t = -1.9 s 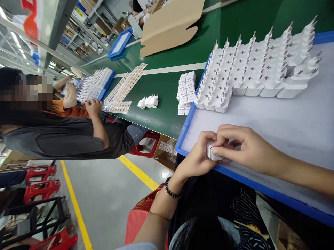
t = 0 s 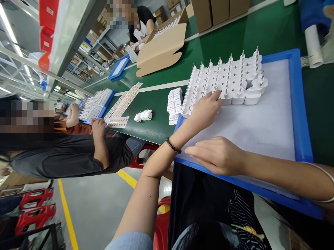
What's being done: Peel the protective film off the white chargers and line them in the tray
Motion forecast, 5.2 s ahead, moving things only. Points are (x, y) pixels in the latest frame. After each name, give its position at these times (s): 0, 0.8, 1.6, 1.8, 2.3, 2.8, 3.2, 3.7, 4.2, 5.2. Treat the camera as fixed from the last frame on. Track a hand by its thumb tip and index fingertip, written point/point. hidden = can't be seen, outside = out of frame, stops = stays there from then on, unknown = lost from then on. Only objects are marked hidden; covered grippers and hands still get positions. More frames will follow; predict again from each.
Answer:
white charger: (219, 99) (213, 108) stops
white charger: (149, 115) hidden (158, 120) (153, 120) (176, 139) (182, 143) (184, 145) (186, 146) (187, 147) (192, 149)
white charger faceplate: hidden hidden hidden hidden (208, 145) (202, 139) (195, 143) (192, 143) (193, 145) (197, 149)
left hand: (217, 106)/(222, 109) (168, 110)/(165, 104) (155, 123)/(161, 116) (160, 120)/(154, 117) (183, 141)/(182, 134) (191, 147)/(190, 137) (195, 151)/(195, 139) (196, 152)/(196, 140) (202, 154)/(198, 141) (207, 157)/(201, 145)
right hand: (196, 155)/(186, 155) (202, 161)/(192, 159) (209, 147)/(209, 151) (209, 143)/(210, 144) (207, 141)/(211, 143) (202, 136)/(204, 141) (194, 140)/(195, 137) (191, 141)/(195, 139) (191, 143)/(195, 141) (193, 147)/(202, 140)

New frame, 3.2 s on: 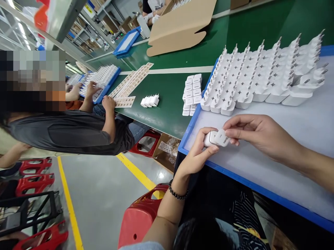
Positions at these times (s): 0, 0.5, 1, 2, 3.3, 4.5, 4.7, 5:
white charger: (211, 140) (214, 140) (214, 142) (219, 145) (216, 147) (203, 149) (206, 143) (210, 143)
white charger faceplate: (222, 138) (220, 139) (220, 140) (223, 146) (216, 148) (203, 148) (206, 143) (211, 143)
left hand: (219, 148)/(216, 133) (221, 149)/(218, 135) (227, 152)/(219, 136) (231, 156)/(223, 142) (214, 142)/(216, 138) (216, 150)/(203, 149) (208, 142)/(207, 141) (212, 147)/(209, 138)
right hand: (222, 135)/(222, 132) (219, 136)/(223, 134) (218, 138)/(222, 136) (219, 142)/(228, 136) (215, 143)/(223, 143) (214, 160)/(201, 147) (213, 157)/(199, 136) (212, 149)/(204, 138)

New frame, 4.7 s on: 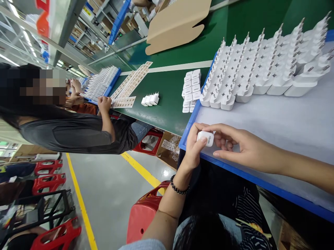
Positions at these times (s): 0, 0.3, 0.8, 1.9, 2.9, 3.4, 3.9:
white charger: (205, 139) (209, 138) (217, 145) (216, 139) (239, 100) (234, 104) (234, 104)
white charger faceplate: (206, 139) (210, 138) (220, 144) (218, 140) hidden hidden hidden
left hand: (206, 137)/(207, 137) (211, 142)/(209, 134) (227, 156)/(220, 140) (226, 152)/(220, 134) (239, 105)/(241, 94) (195, 118)/(194, 103) (191, 120)/(193, 104)
right hand: (212, 152)/(198, 132) (211, 145)/(203, 134) (214, 148)/(224, 147) (224, 121)/(220, 128) (226, 149)/(215, 153) (224, 151)/(212, 156) (224, 139)/(210, 142)

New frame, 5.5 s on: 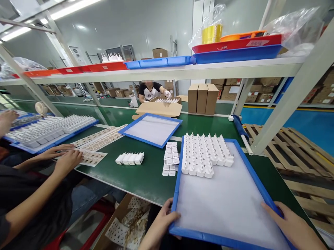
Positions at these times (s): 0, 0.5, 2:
blue tray of chargers: (222, 184) (226, 177) (168, 111)
left hand: (181, 212)/(180, 201) (193, 198)/(194, 185) unknown
right hand: (260, 200)/(268, 208) (257, 177)/(259, 192) (186, 109)/(185, 111)

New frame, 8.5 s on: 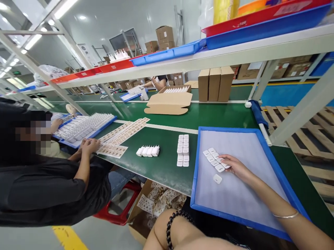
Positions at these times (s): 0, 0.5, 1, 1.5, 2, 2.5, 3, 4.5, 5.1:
sheet of white faceplates: (216, 160) (215, 159) (215, 158) (214, 158) (215, 162) (216, 164) (222, 158) (220, 163) (234, 158)

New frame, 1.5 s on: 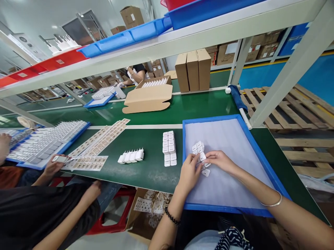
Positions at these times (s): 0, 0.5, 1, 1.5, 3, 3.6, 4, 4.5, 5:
sheet of white faceplates: (200, 153) (202, 158) (203, 159) (208, 152) (207, 158) (219, 149) (208, 160) (208, 154) (220, 146)
white charger faceplate: hidden hidden hidden hidden hidden (193, 157) (197, 161) (203, 167) (208, 174)
left hand: (202, 164)/(202, 155) (203, 165)/(203, 162) (203, 163)/(205, 168) (192, 161)/(191, 160) (207, 165)/(208, 168) (193, 159)/(197, 169) (210, 166)/(203, 174) (206, 166)/(203, 173) (196, 161)/(193, 172)
right hand: (201, 159)/(198, 157) (203, 165)/(203, 170) (203, 165)/(202, 169) (209, 147)/(211, 151) (201, 164)/(205, 166) (214, 144)/(212, 145) (201, 157)/(209, 164) (201, 160)/(210, 167) (213, 145)/(213, 148)

